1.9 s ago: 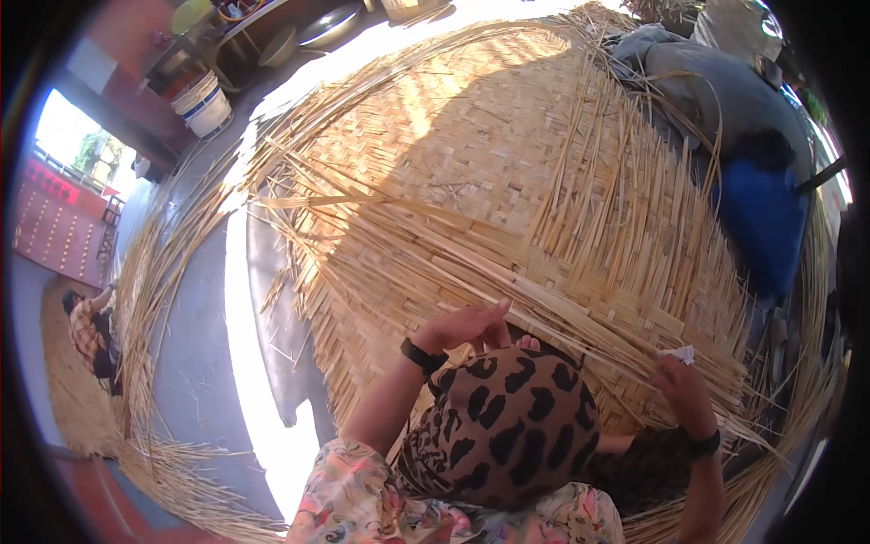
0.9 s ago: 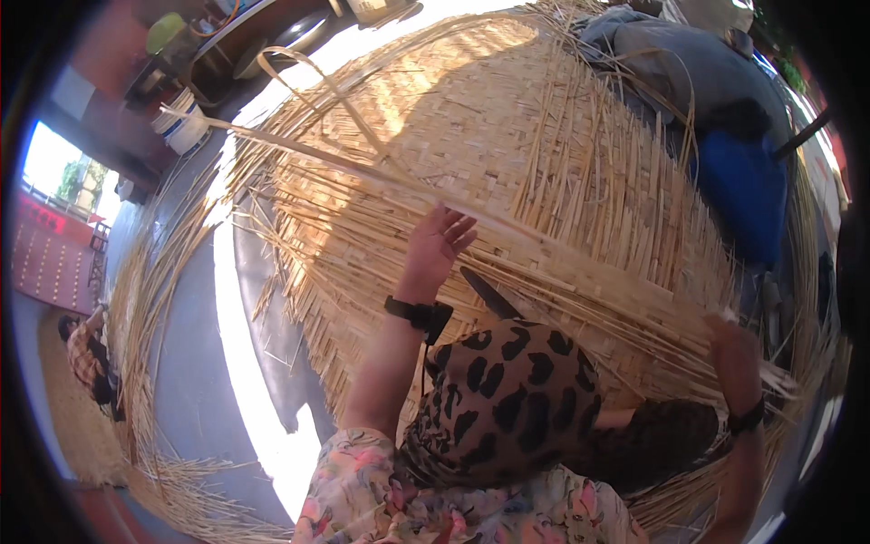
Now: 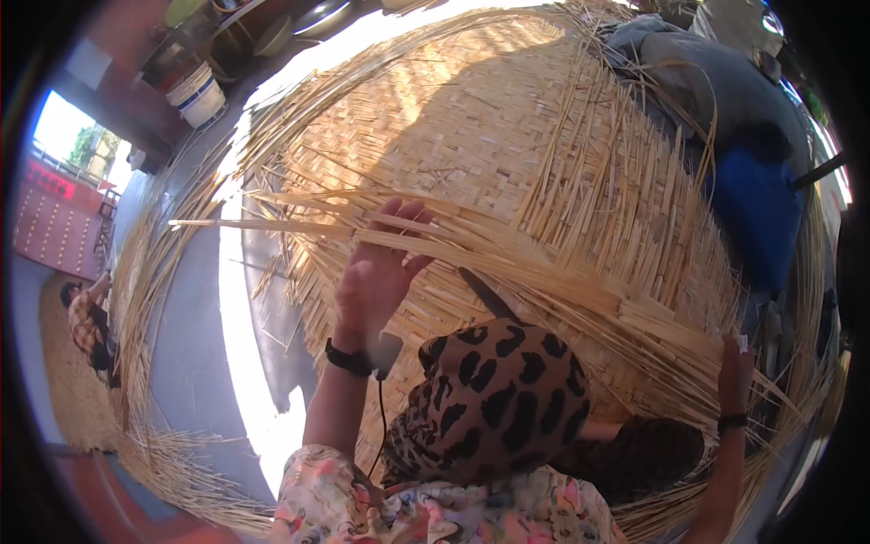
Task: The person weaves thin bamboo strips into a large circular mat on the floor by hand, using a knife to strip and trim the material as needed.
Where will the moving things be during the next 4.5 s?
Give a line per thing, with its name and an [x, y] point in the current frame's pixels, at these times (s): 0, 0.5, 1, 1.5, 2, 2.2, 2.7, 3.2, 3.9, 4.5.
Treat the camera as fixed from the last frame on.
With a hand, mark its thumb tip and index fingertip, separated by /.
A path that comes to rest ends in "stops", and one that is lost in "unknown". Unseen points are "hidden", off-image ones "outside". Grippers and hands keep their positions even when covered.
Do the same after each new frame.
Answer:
bunch of long bamboo strips: [510, 261] [501, 221] [496, 241] [517, 249] [622, 284] [642, 305] [603, 280] [555, 263] [588, 269] [665, 321]
left hand: [369, 242]/[386, 193] [406, 162]/[413, 158] [554, 259]/[566, 268] [593, 284]/[602, 286] [621, 281]/[628, 281] [613, 277]/[621, 278] [594, 273]/[594, 268] [619, 282]/[622, 288] [620, 277]/[625, 280] [602, 267]/[606, 268]
right hand: [732, 352]/[731, 339] [704, 363]/[709, 345] [708, 332]/[710, 333] [716, 354]/[719, 358] [728, 351]/[729, 354] [715, 354]/[716, 354] [684, 372]/[682, 360] [791, 376]/[800, 365] [753, 370]/[747, 361] [759, 371]/[753, 367]

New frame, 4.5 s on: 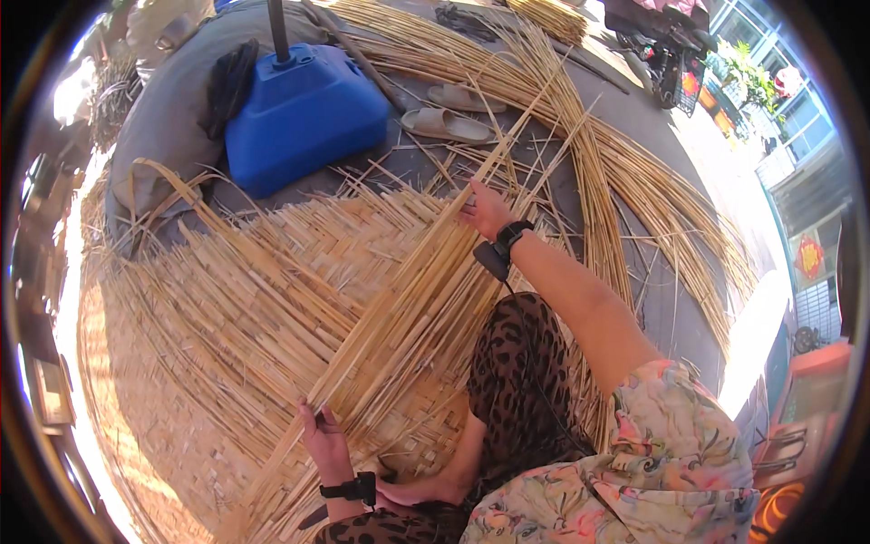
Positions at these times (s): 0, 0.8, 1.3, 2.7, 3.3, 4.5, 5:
bunch of long bamboo strips: [374, 326] [369, 296] [410, 341] [269, 418] [271, 496] [287, 488] [279, 504]
bamboo strip with split end: hidden hidden hidden [537, 426] [450, 488] stops
left hand: [302, 405]/[305, 394] [232, 465]/[233, 449] [246, 505]/[247, 484] [239, 449]/[236, 439] [291, 511]/[285, 452] [258, 506]/[251, 495] [266, 501]/[260, 488]
right hand: [473, 177]/[466, 183] [506, 145]/[495, 140] [559, 164]/[543, 162] [452, 489]/[443, 481] [376, 463]/[371, 442] [393, 376]/[370, 367] [383, 483]/[358, 480]

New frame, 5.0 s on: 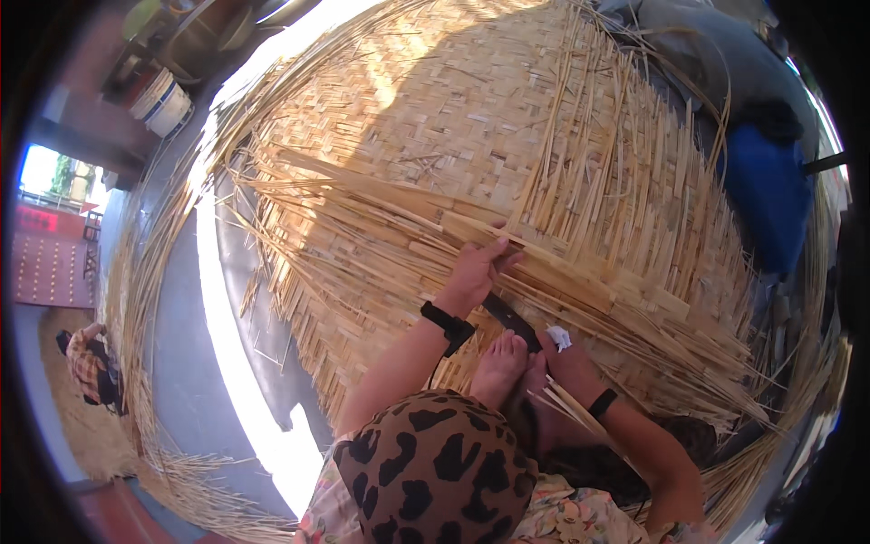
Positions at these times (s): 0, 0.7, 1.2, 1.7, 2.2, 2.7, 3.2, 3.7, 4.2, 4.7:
dark curved knife: [511, 318] [587, 357] [562, 287] [511, 253] [513, 256] [421, 218] [525, 248] [560, 302] [573, 306] [632, 343]
bunch of long bamboo strips: [496, 245] [505, 251] [491, 238] [488, 240] [495, 242] [472, 227] [489, 252] [530, 268] [543, 278] [550, 273]
left hand: [500, 230]/[506, 219] [484, 223]/[491, 213] [479, 228]/[474, 218] [480, 233]/[476, 225] [483, 234]/[478, 228] [513, 251]/[526, 245] [520, 264]/[517, 258] [525, 265]/[510, 237] [514, 262]/[502, 233] [479, 251]/[495, 244]
right hand: [547, 358]/[544, 331] [627, 400]/[633, 374] [600, 364]/[597, 315] [548, 318]/[544, 281] [536, 311]/[536, 283] [441, 292]/[456, 244] [555, 315]/[549, 280] [589, 342]/[585, 330] [591, 349]/[589, 336] [629, 389]/[632, 376]

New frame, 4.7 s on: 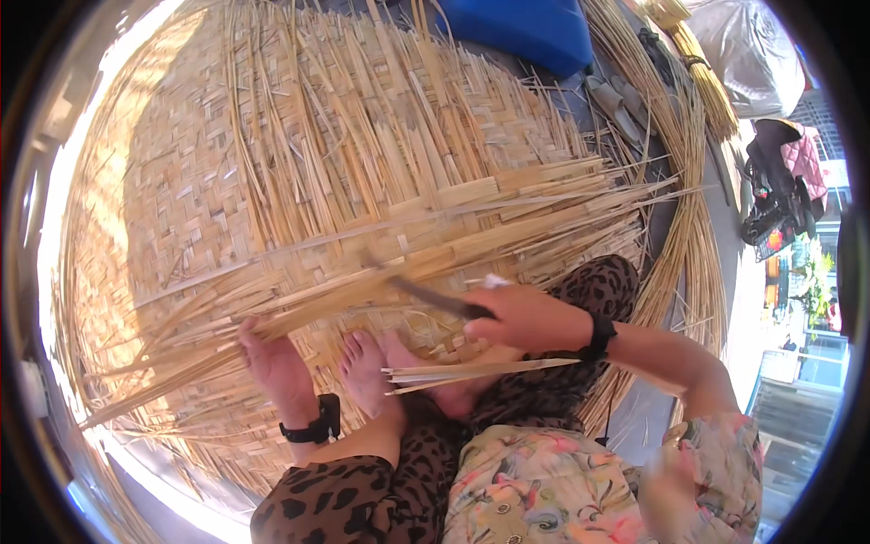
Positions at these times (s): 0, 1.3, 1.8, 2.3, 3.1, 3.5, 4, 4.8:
dark curved knife: [432, 296] [652, 199] [457, 311] stops
flat golden bamboo strip: [353, 290] [362, 316] [269, 345] [272, 159] [256, 175] [257, 182] [255, 234] [217, 270]
left hand: [242, 334]/[251, 314] [189, 378]/[185, 374] [142, 363]/[152, 353] [253, 201]/[251, 214] [226, 183]/[250, 181] [244, 150]/[244, 148] [174, 275]/[168, 273] [167, 296]/[154, 308]
right hand: [477, 330]/[474, 309] [661, 240]/[666, 221] [401, 318]/[372, 270] [359, 88]/[352, 87] [293, 162]/[287, 164] [275, 209]/[270, 202] [340, 206]/[332, 189] [347, 220]/[348, 213]

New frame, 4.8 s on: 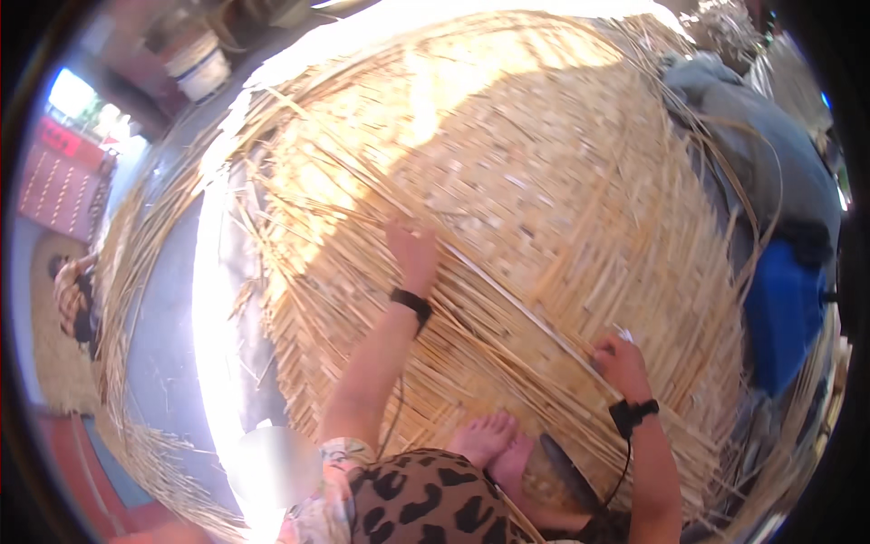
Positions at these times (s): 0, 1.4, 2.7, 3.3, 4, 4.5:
flat golden bamboo strip: [496, 276] [627, 363] [615, 355] stops
left hand: [427, 226]/[405, 217] [619, 360]/[623, 336] [606, 310]/[610, 308] [624, 327]/[619, 327] [566, 321]/[564, 314] [586, 298]/[579, 258]
right hand: [597, 353]/[601, 348] [653, 375]/[659, 362] [630, 311]/[634, 300] [651, 290]/[667, 278] [580, 424]/[580, 411] [649, 375]/[654, 373]

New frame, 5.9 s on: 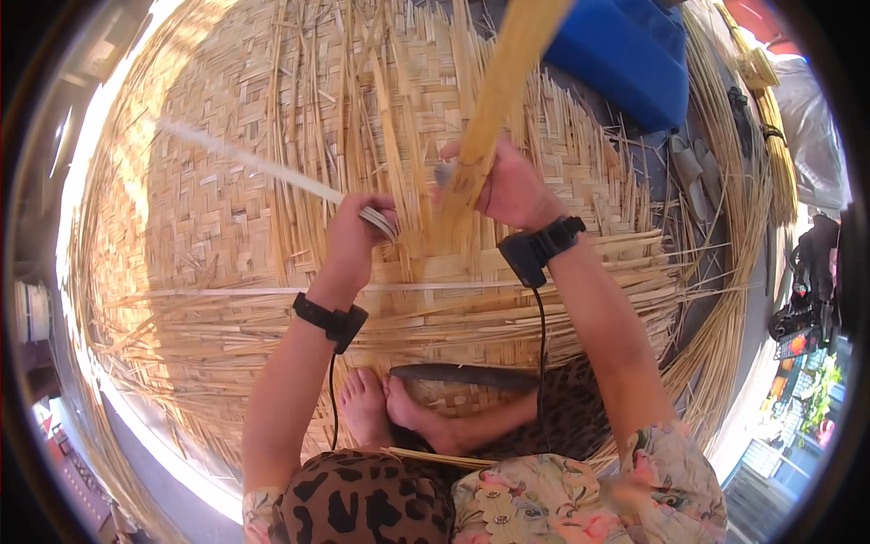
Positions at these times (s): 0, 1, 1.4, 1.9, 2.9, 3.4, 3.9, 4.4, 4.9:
left hand: [375, 190]/[399, 198] [407, 188]/[391, 191] [399, 185]/[387, 175] [411, 188]/[398, 187] [413, 209]/[415, 195] [365, 283]/[357, 245] [361, 284]/[370, 250] [525, 206]/[517, 220] [510, 199]/[513, 206]
right hand: [465, 143]/[441, 140] [529, 184]/[522, 178] [469, 211]/[468, 208] [561, 231]/[555, 228] [436, 177]/[427, 172] [502, 231]/[512, 229] [511, 251]/[512, 250] [597, 208]/[609, 184] [562, 210]/[559, 193]

